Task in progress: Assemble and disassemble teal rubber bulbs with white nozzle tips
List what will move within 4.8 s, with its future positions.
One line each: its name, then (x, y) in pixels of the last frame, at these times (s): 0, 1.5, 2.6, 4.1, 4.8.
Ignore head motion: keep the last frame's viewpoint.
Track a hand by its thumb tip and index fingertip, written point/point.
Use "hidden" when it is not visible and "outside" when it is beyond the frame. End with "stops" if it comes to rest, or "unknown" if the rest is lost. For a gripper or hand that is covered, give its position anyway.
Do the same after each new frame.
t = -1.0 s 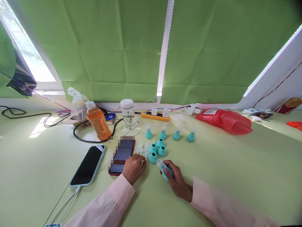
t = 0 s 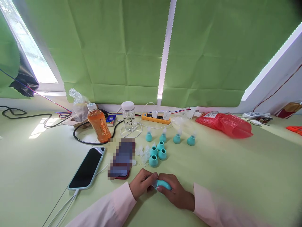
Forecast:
teal rubber bulb: (164, 185) (170, 150) stops
teal rubber bulb: (177, 139) (177, 139) (176, 139) (165, 170) (160, 172)
left hand: (158, 173)/(151, 190) (132, 161)/(137, 159) (139, 166)/(144, 167) (150, 167)/(152, 161) (149, 168)/(151, 163)
right hand: (157, 187)/(154, 189) (173, 147)/(169, 145) (174, 142)/(174, 136) (163, 171)/(160, 163) (163, 168)/(158, 163)

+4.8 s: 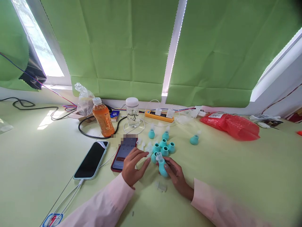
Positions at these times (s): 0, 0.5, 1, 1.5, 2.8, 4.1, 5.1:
teal rubber bulb: (163, 168) (164, 168) (165, 168) (165, 171) (169, 166) (166, 181) (173, 162)
clear plastic connector: (159, 158) (161, 157) (161, 156) (159, 161) (166, 156) (156, 177) (138, 174)
left hand: (151, 163)/(153, 159) outside (148, 161)/(155, 153) (157, 167)/(157, 166) (150, 160)/(151, 164) (159, 171)/(152, 181) (130, 187)/(136, 184)
right hand: (166, 165)/(160, 160) (167, 165)/(161, 158) (167, 164)/(162, 158) (166, 168)/(161, 162) (173, 166)/(167, 159) (160, 185)/(158, 175) (170, 163)/(171, 157)

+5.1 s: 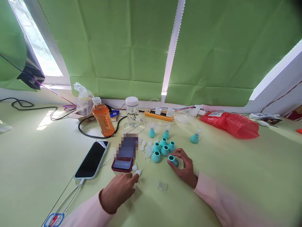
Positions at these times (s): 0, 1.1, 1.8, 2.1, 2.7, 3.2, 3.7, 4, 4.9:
teal rubber bulb: (173, 161) (180, 153) stops
teal rubber bulb: (194, 139) (194, 139) (193, 137) (201, 141) (173, 171) (169, 177) (170, 180) (168, 172) (164, 175)
white nozzle tip: (199, 131) (199, 131) (198, 129) (213, 130) (157, 161) (154, 169) (152, 159) (150, 152) hidden
clear plastic connector: hidden hidden hidden (208, 134) (163, 165) (160, 172) (159, 173) (160, 165) (158, 163)
left hand: (131, 185)/(137, 183) (134, 166)/(136, 166) (144, 159)/(148, 157) (160, 183)/(164, 174) (153, 169)/(154, 166) (153, 162)/(154, 172) (150, 157)/(152, 158) (148, 156)/(152, 147) (153, 168)/(157, 165)
right hand: (170, 162)/(171, 156) (179, 149)/(183, 142) (188, 140)/(190, 136) (193, 141)/(196, 138) (166, 172)/(172, 178) (163, 178)/(169, 184) (164, 181)/(168, 184) (164, 175)/(167, 174) (163, 166)/(163, 165)

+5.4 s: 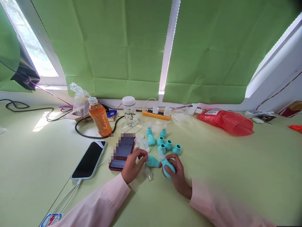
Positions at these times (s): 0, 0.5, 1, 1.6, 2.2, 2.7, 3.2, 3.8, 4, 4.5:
teal rubber bulb: (168, 168) (161, 173) (164, 186) (175, 139) stops
teal rubber bulb: (163, 133) (163, 133) (163, 133) (163, 133) (166, 125) (163, 178) (164, 180) (164, 172) stops
white nozzle tip: (165, 126) (165, 126) (165, 126) (165, 126) (175, 119) (153, 172) (146, 150) hidden hidden hidden
clear plastic connector: (162, 156) (152, 168) (143, 168) hidden hidden hidden hidden hidden hidden hidden
clear plastic connector: hidden hidden hidden hidden (172, 121) (157, 175) (156, 176) (156, 166) (155, 168) (155, 164)
left hand: (147, 156)/(148, 157) (150, 162)/(150, 163) (149, 160)/(142, 174) (153, 173)/(155, 165) (150, 167)/(152, 162) (155, 171)/(150, 178) (146, 156)/(146, 148) (152, 167)/(157, 162) (152, 168)/(156, 164) (151, 170)/(155, 169)
right hand: (164, 165)/(167, 161) (156, 176)/(156, 168) (157, 188)/(159, 180) (175, 138)/(174, 134) (171, 123)/(170, 121) (155, 178)/(151, 178) (155, 181)/(151, 171) (157, 173)/(158, 166) (157, 173)/(158, 168) (157, 169)/(157, 168)

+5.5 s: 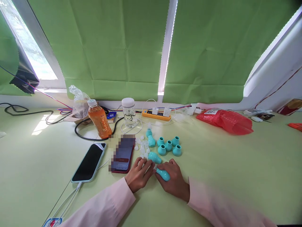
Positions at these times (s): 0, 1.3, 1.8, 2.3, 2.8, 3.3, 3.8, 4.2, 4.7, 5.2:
teal rubber bulb: (164, 175) (164, 174) (164, 173) (164, 174) (167, 167) (165, 169) (166, 171) (163, 183) (164, 188) (167, 156)
clear plastic connector: (156, 168) (156, 167) (156, 167) (155, 166) (159, 160) (156, 162) (154, 165) (152, 182) (149, 179) (153, 165)
left hand: (153, 171)/(156, 166) (151, 169)/(153, 167) (152, 169)/(156, 165) (151, 170)/(156, 169) (149, 170)/(153, 170) (143, 155)/(146, 152) (152, 167)/(153, 168) (157, 180)/(151, 184) (150, 167)/(147, 182) (152, 170)/(154, 165)
right hand: (157, 173)/(158, 171) (158, 171)/(158, 170) (158, 171)/(159, 170) (158, 172)/(159, 170) (160, 167)/(162, 166) (159, 169)/(161, 164) (157, 174)/(157, 165) (153, 188)/(154, 183) (156, 191)/(157, 187) (164, 157)/(164, 153)

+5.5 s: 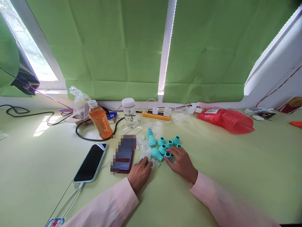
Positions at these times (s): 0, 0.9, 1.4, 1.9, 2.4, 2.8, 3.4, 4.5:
teal rubber bulb: (150, 132) (150, 131) (164, 168) (160, 179) (162, 180) (165, 172) stops
white nozzle tip: (150, 126) (155, 147) (159, 166) (152, 175) (144, 155) hidden hidden hidden
left hand: (148, 167)/(151, 167) (152, 170)/(153, 168) (148, 174)/(151, 173) (147, 164)/(147, 180) (144, 158)/(146, 151) (153, 170)/(157, 161) (153, 168)/(156, 170) (154, 169)/(156, 163)
right hand: (166, 156)/(166, 152) (148, 130)/(148, 124) (165, 177)/(164, 181) (162, 191)/(162, 196) (158, 183)/(154, 169) (159, 171)/(157, 169) (159, 170)/(155, 169) (158, 171)/(157, 171)

